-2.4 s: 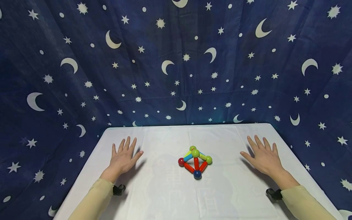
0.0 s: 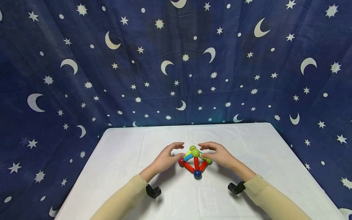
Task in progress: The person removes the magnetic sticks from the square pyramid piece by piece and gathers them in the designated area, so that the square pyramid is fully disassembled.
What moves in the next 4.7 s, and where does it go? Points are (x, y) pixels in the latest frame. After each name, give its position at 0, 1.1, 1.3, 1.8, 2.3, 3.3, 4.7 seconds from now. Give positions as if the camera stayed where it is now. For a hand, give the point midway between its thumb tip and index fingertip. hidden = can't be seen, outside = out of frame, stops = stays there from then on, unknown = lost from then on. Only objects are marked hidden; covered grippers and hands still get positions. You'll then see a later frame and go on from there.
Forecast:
magnetic stick-and-ball structure: (195, 163) (193, 163) (191, 161) (189, 160) (188, 160) stops
green magnetic ball: (196, 153) (193, 152) (191, 150) (189, 149) stops
blue magnetic stick: (188, 157) (187, 153) (185, 151) (184, 150) (179, 146) (175, 145) (185, 139)
left hand: (185, 149) (192, 154) (189, 153) (188, 151) (181, 145) (185, 163) (186, 153)
right hand: (201, 151) (193, 153) (191, 151) (190, 151) (190, 150) stops

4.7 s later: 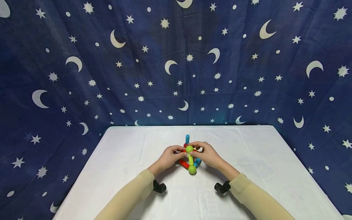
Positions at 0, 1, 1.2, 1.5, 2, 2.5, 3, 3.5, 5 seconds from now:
magnetic stick-and-ball structure: (190, 158) (187, 158) (187, 158) (188, 156) (188, 156) (186, 154) (186, 154) (186, 154) (183, 151)
green magnetic ball: (189, 149) (190, 148) (191, 148) (193, 151) (191, 156) (186, 153) (186, 152) (187, 152) (205, 153)
blue magnetic stick: (188, 139) (186, 140) (188, 139) (193, 140) (197, 142) stops
left hand: (188, 153) (176, 155) (177, 158) (178, 153) (177, 148) (185, 156) (185, 156) (185, 156) (200, 159)
right hand: (190, 149) (190, 149) (191, 148) (193, 151) (193, 156) (186, 153) (186, 152) (187, 152) (205, 154)

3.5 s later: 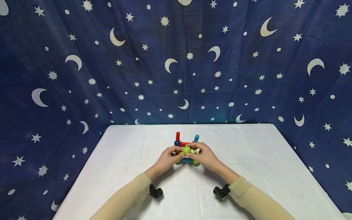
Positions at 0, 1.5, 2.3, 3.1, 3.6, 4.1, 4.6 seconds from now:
green magnetic ball: (187, 150) (205, 152) (207, 157) (207, 155) (208, 155) (223, 141) (227, 136)
left hand: (186, 155) (200, 158) (206, 160) (206, 158) (205, 157) (204, 159) (202, 159)
right hand: (187, 151) (206, 153) (208, 159) (209, 157) (209, 156) (224, 142) (229, 136)

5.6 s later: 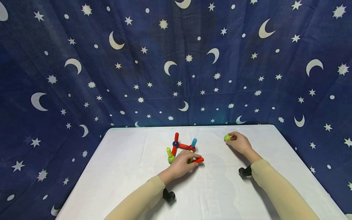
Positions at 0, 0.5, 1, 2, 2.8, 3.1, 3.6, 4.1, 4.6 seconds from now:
red magnetic stick: (199, 160) (198, 161) (198, 161) (197, 157) (198, 157) (197, 158) (199, 158) (216, 152) (229, 151)
left hand: (201, 161) (191, 163) (192, 165) (195, 163) stops
right hand: (229, 138) (231, 136) (208, 153) (199, 157) (200, 156) (199, 158) (200, 157) (218, 152) (231, 151)

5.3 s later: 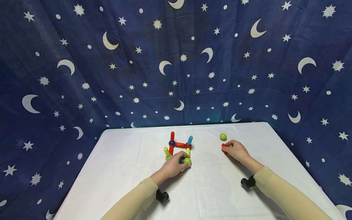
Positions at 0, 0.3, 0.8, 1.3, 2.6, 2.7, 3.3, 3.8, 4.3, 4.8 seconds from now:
blue magnetic stick: (190, 141) (190, 140) (191, 142) (195, 149) (191, 152) (191, 151) (191, 151) (192, 151) (195, 147) (217, 140)
left hand: (191, 163) (191, 162) (190, 165) (187, 169) (187, 157) stops
right hand: (227, 148) (227, 148) (222, 141) (198, 150) (193, 152) (193, 151) (193, 151) (193, 151) (197, 147) (220, 139)

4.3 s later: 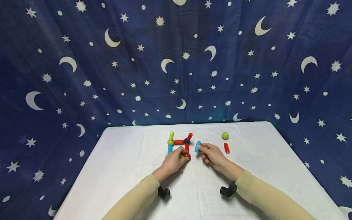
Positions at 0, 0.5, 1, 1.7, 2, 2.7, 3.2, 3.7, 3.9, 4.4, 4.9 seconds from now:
blue magnetic stick: (197, 147) (219, 140) (234, 144) (234, 148) stops
left hand: (189, 157) (189, 157) (189, 158) (190, 158) (190, 157) (190, 159) (190, 162) (186, 164) (181, 162) (187, 158) (191, 159)
right hand: (199, 147) (223, 138) (236, 143) (236, 146) (236, 147) (236, 140) (206, 145) (198, 150) stops

